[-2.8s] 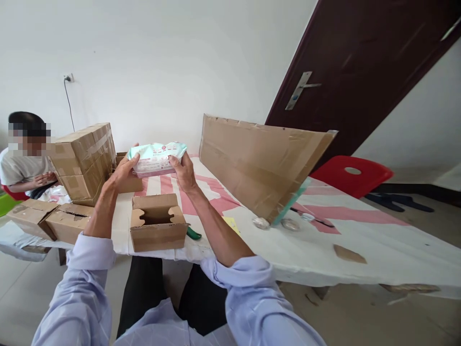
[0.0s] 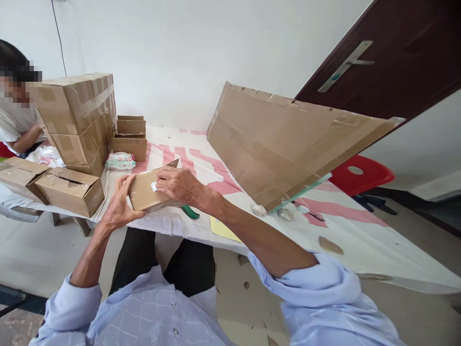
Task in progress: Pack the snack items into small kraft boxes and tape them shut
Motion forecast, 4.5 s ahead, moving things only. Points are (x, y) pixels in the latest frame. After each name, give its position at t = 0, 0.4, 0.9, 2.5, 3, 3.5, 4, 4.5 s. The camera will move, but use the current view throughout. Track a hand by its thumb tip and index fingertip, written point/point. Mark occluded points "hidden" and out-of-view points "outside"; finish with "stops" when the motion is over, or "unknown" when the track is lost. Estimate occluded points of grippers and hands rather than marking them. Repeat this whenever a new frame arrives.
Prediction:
small kraft box: (153, 190) (150, 190) (157, 191) hidden hidden hidden (129, 188) (157, 200)
small white sticker: (154, 186) (153, 186) (168, 170) (220, 194) (218, 199) stops
right hand: (158, 185)/(158, 190) (155, 186)/(156, 192) (162, 168)/(166, 173) (220, 196)/(217, 200) (218, 200)/(216, 206) (217, 204)/(214, 207) (215, 201)/(213, 203) (176, 219)/(180, 184)

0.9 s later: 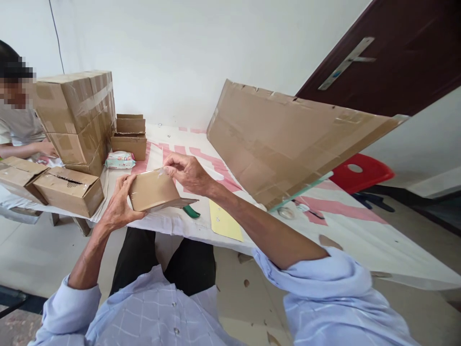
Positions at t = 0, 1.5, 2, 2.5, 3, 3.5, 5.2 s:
small kraft box: (156, 191) hidden hidden hidden (127, 189) (157, 201) (128, 146)
green utility knife: (191, 211) (191, 211) (191, 211) (191, 211) (191, 211) hidden (182, 207)
small white sticker: (168, 170) (218, 193) (217, 198) stops
right hand: (162, 169)/(165, 173) (219, 195)/(216, 199) (217, 200)/(215, 205) (216, 203)/(213, 206) (214, 200)/(212, 203) (176, 219)/(179, 184) (183, 212)/(185, 207)

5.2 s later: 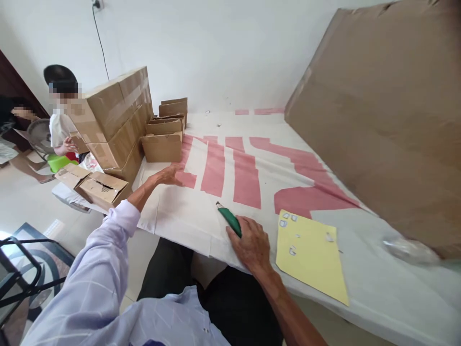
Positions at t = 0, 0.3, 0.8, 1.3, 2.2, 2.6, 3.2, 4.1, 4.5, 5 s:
small kraft box: (104, 189) (104, 189) (151, 213) (169, 222) (165, 226) (166, 227) (169, 226) (166, 233) (167, 248) (173, 231)
green utility knife: (229, 218) (227, 216) (227, 213) (232, 213) (224, 200) (237, 215) (234, 213) (228, 239) stops
left hand: (184, 186)/(186, 170) (118, 205)/(134, 177) (161, 219)/(169, 189) (151, 223)/(150, 196) (158, 236)/(157, 206) (156, 235)/(154, 206) (156, 236)/(154, 203) (155, 241)/(154, 202) (160, 252)/(157, 221) (175, 263)/(167, 195)
right hand: (229, 226)/(232, 218) (229, 224)/(231, 218) (231, 224)/(230, 217) (231, 221)/(231, 215) (234, 207)/(236, 211) (234, 216)/(239, 216) (229, 213)/(232, 212) (193, 260)/(200, 264) (201, 266)/(199, 264) (245, 245)/(235, 238)

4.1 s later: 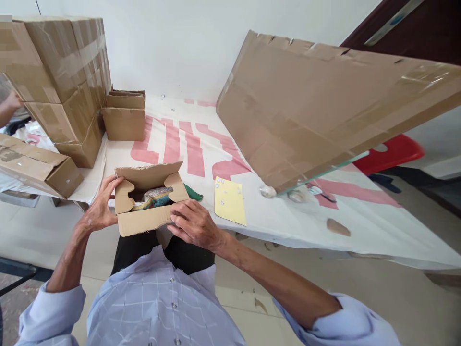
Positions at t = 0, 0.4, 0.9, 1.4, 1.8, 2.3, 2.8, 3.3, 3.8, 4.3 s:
small kraft box: (150, 198) (154, 211) (161, 193) (166, 188) (170, 188) (173, 188) stops
small white sticker: hidden hidden (140, 189) (140, 189) (140, 189) (167, 183) (168, 182) stops
left hand: (130, 216)/(125, 178) (136, 224)/(132, 195) (155, 227)/(141, 167) (166, 217)/(150, 165) (178, 214)/(160, 161) (182, 212)/(162, 162) (184, 211)/(164, 162) (184, 210)/(167, 160) stops
right hand: (167, 222)/(172, 224) (174, 225)/(172, 224) (202, 202)/(196, 198) (215, 188)/(205, 185) (175, 177)/(174, 187) (171, 175)/(166, 179) (170, 174)/(165, 178) (171, 172)/(165, 178) (173, 171)/(171, 179) (173, 171)/(173, 179)

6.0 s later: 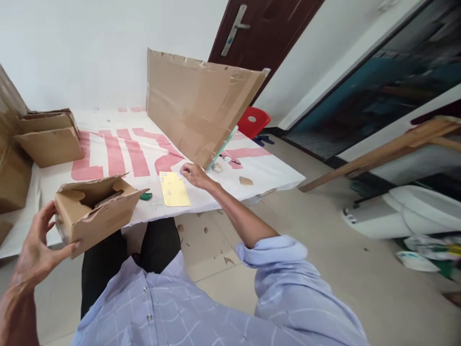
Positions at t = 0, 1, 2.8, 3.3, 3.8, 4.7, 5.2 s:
small kraft box: (97, 211) (98, 202) (100, 217) (101, 218) (97, 214) (95, 209) (95, 209)
blue snack bag: hidden (104, 214) (104, 214) (104, 226) (91, 200) (36, 155) (62, 154)
small white sticker: (181, 173) (167, 177) (165, 182) stops
left hand: (82, 240)/(56, 201) (81, 242)/(55, 201) (78, 255)/(62, 209) (88, 256)/(66, 206) (85, 237)/(61, 199) (10, 176)/(17, 169) (28, 153)/(37, 162)
right hand: (182, 172)/(182, 174) (170, 178)/(168, 179) (118, 191)/(118, 201) (118, 221)/(115, 221) (108, 191)/(111, 193) (71, 151)/(75, 142) (80, 150)/(87, 155)

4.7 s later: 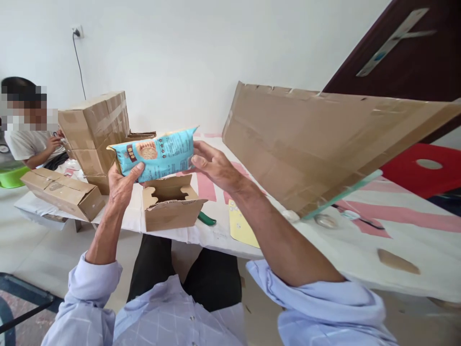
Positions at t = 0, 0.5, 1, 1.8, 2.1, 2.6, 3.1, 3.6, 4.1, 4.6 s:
small kraft box: (171, 205) (171, 205) (171, 205) (171, 205) (171, 205) (173, 203) (159, 187) (145, 175) (148, 160) (151, 152)
blue snack bag: (155, 156) (157, 158) (157, 160) (158, 130) (161, 113) (142, 168) hidden hidden hidden hidden
green utility knife: (206, 218) (206, 218) (206, 218) (206, 218) (206, 218) (206, 218) (206, 218) (206, 218) (195, 211) (194, 207)
left hand: (144, 165)/(140, 162) (142, 153)/(141, 160) (144, 154)/(142, 160) (136, 128)/(139, 134) (147, 131)/(139, 118) (139, 171)/(132, 166) unknown
right hand: (187, 157)/(179, 151) (171, 157)/(173, 162) (170, 161)/(173, 164) (181, 133)/(180, 135) (193, 119)/(188, 114) (184, 192)/(184, 188) (174, 177)/(177, 180) (169, 176)/(169, 175) (197, 216)/(195, 211) (196, 212)/(195, 211)

